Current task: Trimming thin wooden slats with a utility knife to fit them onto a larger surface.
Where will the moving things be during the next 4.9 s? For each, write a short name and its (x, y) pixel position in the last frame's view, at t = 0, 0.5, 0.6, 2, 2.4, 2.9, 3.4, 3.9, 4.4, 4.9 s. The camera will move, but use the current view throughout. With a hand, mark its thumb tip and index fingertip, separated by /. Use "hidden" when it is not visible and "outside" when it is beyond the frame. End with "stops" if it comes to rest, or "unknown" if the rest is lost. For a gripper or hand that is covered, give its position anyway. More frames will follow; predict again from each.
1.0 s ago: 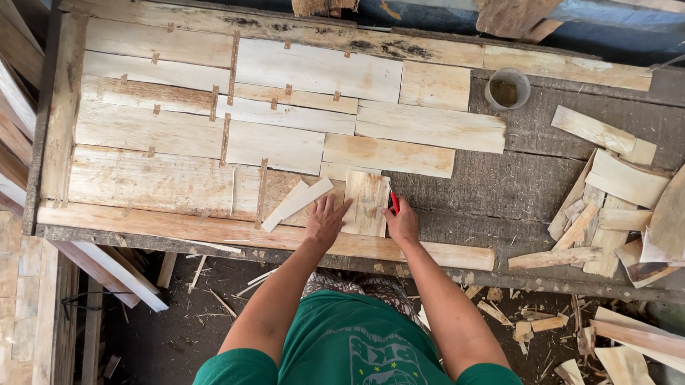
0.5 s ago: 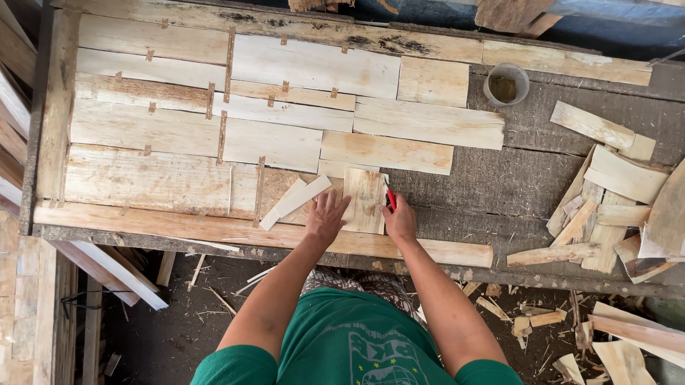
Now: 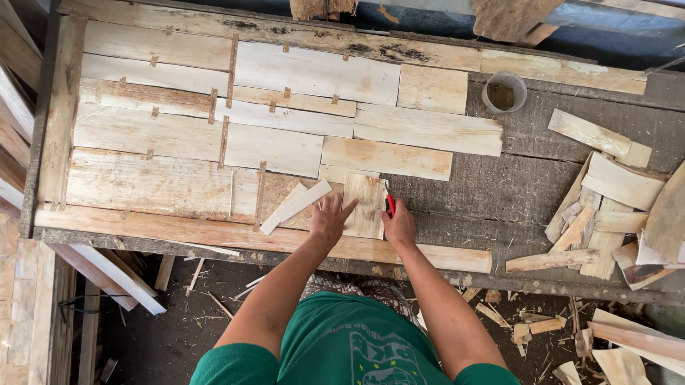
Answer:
red utility knife: (390, 203) (392, 203) (392, 202) (374, 178) (392, 177) (391, 177) (389, 180) (385, 185) stops
left hand: (345, 227)/(356, 197) (344, 229)/(357, 198) (345, 220)/(358, 198) (351, 221)/(361, 198) (339, 221)/(348, 202) (346, 227)/(343, 209) (346, 220)/(344, 207) (346, 215)/(346, 199) stops
right hand: (379, 212)/(390, 204) (379, 211)/(393, 207) (379, 212)/(394, 207) (370, 186)/(368, 180) (386, 182)/(393, 177) (384, 182)/(393, 176) (383, 186)/(389, 177) (380, 200)/(391, 176) (381, 208)/(395, 175) (377, 208)/(393, 175)

